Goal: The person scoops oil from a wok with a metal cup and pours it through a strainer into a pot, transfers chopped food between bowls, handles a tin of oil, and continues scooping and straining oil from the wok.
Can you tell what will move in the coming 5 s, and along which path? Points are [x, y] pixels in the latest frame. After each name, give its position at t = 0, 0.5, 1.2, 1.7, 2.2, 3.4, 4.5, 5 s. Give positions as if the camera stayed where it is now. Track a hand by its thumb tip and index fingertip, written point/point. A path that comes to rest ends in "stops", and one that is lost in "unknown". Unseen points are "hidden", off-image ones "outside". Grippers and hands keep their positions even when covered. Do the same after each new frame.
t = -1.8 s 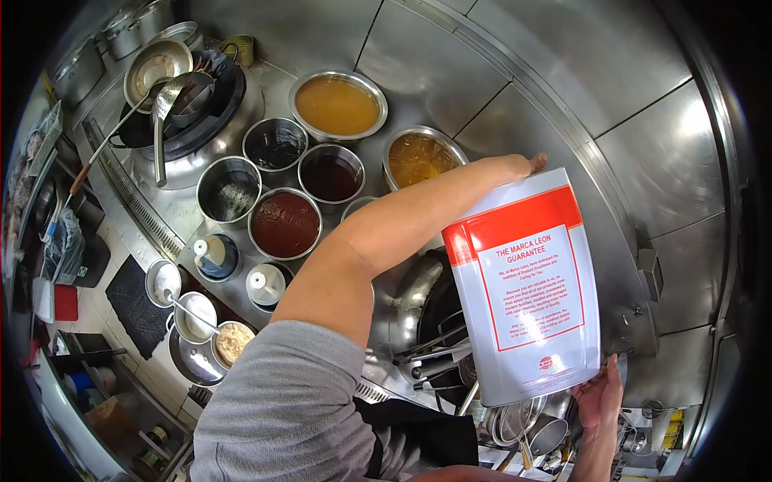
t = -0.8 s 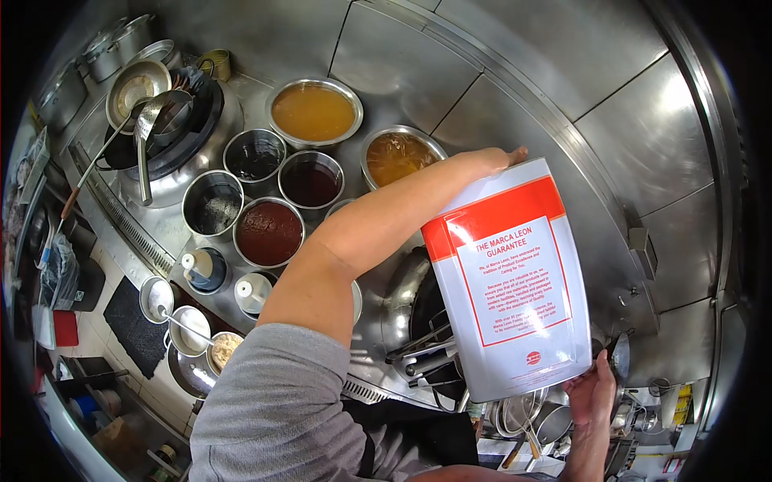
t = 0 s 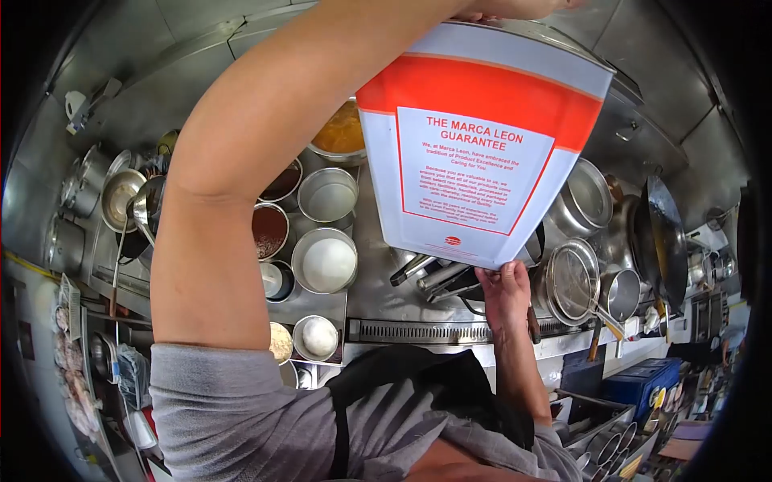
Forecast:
red and white oil tin: [473, 145] [592, 229] [638, 433] [629, 420] [656, 399] [672, 380] [641, 358] [641, 353]
right hand: [513, 258]/[505, 264] [544, 340]/[544, 342] [555, 469]/[551, 472] [555, 456]/[551, 460] [596, 435]/[594, 437] [672, 417]/[671, 417] [654, 417]/[649, 419] [666, 399]/[662, 400]

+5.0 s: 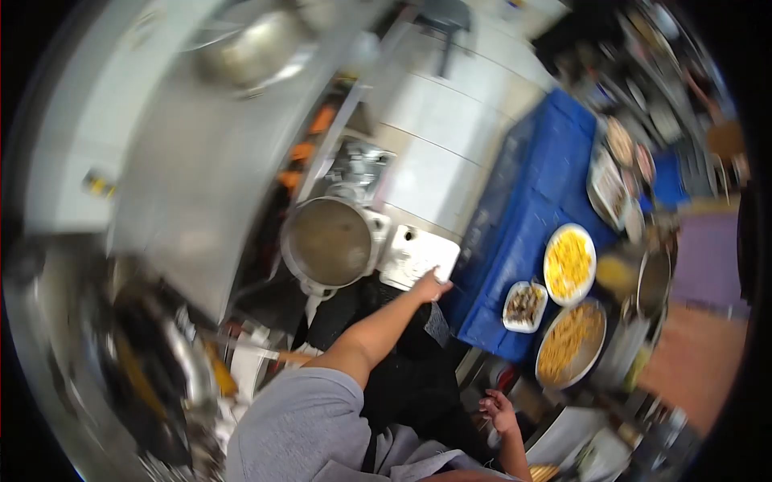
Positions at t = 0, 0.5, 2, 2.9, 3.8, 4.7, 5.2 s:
metal scoop cup with handle: [189, 470] [189, 470] [189, 470] [107, 444] [120, 372] [123, 454] [152, 469]
left hand: [449, 285]/[436, 267] [314, 419]/[310, 418] outside outside outside outside outside
right hand: [485, 402]/[486, 393] [413, 362]/[408, 345] [247, 481]/[244, 475] outside [154, 422]/[144, 411] outside outside

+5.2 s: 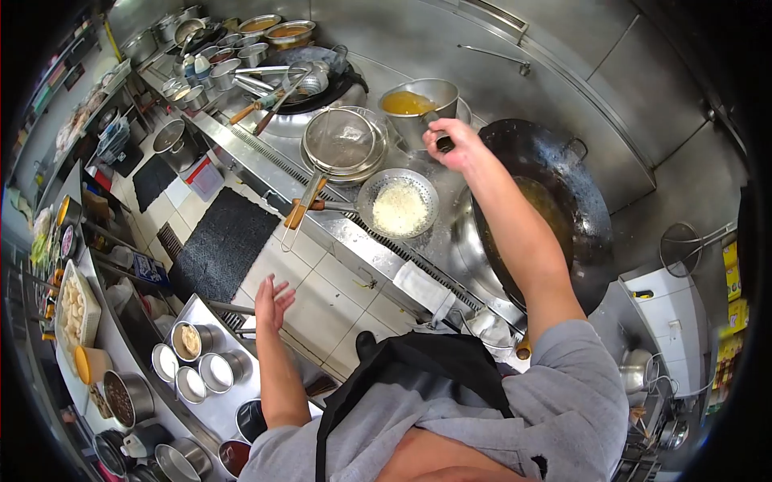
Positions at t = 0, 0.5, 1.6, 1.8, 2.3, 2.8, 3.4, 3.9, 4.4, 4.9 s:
metal scoop cup with handle: [420, 111] [401, 107] [583, 171] [604, 236] [579, 247] [530, 196] [453, 98] [387, 116] [426, 73] [601, 229]
crumpled white cloth: [484, 323] [484, 323] [484, 323] [484, 323] [490, 325] [411, 305] [306, 354] [285, 360] [310, 327] [339, 310]
left hand: [267, 278]/[273, 275] [272, 329]/[277, 327] [326, 329]/[325, 330] [389, 310]/[388, 309] [488, 332]/[489, 311] [412, 313]/[407, 291] [300, 348]/[309, 342] [283, 355]/[286, 349] [313, 322]/[313, 316] [347, 307]/[345, 296]
right hand: [431, 126]/[433, 127] [388, 144]/[393, 133] [576, 222]/[585, 200] [593, 281]/[602, 262] [570, 288]/[575, 270] [543, 222]/[547, 218] [470, 122]/[472, 125] [382, 157]/[386, 140] [450, 150]/[449, 117] [594, 269]/[601, 250]

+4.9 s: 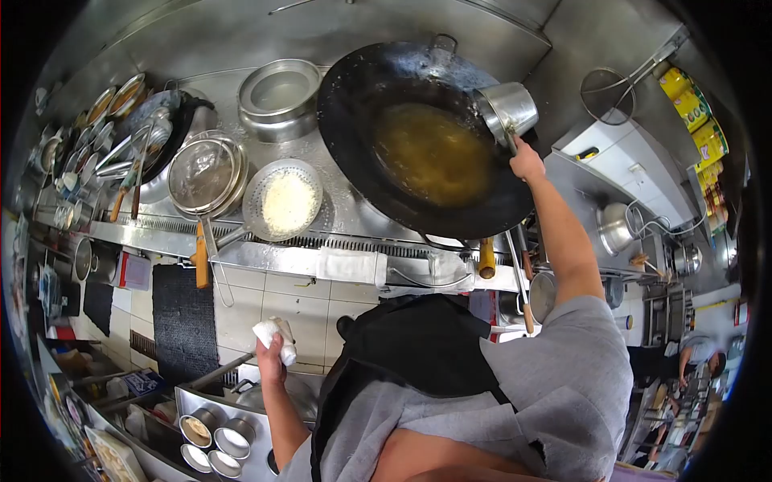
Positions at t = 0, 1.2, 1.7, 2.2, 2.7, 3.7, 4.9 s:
metal scoop cup with handle: [505, 112] [438, 141] [360, 100] [235, 91] [209, 130] [444, 54] [390, 128]
crumpled white cloth: [276, 339] [277, 338] [269, 367] [275, 384] [277, 396] [302, 353] [308, 359]
left hand: [278, 334]/[273, 323] [280, 334]/[275, 325] [269, 362]/[265, 355] [274, 380]/[272, 375] [276, 391]/[271, 385] [309, 349]/[305, 347] [314, 358]/[313, 359]
right hand: [515, 159]/[514, 134] [445, 179]/[443, 165] [394, 123]/[397, 115] [263, 91]/[268, 94] [220, 164]/[222, 145] [465, 115]/[465, 84] [418, 154]/[421, 141]

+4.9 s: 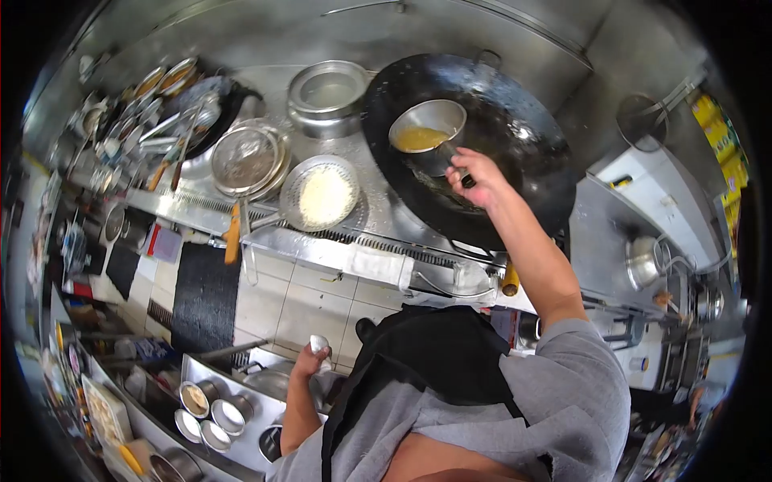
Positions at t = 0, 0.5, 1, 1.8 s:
metal scoop cup with handle: [428, 134] [299, 62] [248, 124] [435, 57]
crumpled white cloth: [321, 349] [313, 375] [308, 378] [311, 337]
left hand: [327, 349]/[326, 350] [318, 369]/[317, 371] [311, 372]/[312, 371] [318, 333]/[317, 331]
right hand: [452, 160]/[457, 149] [336, 75]/[338, 63] [265, 158]/[263, 133] [454, 110]/[457, 81]

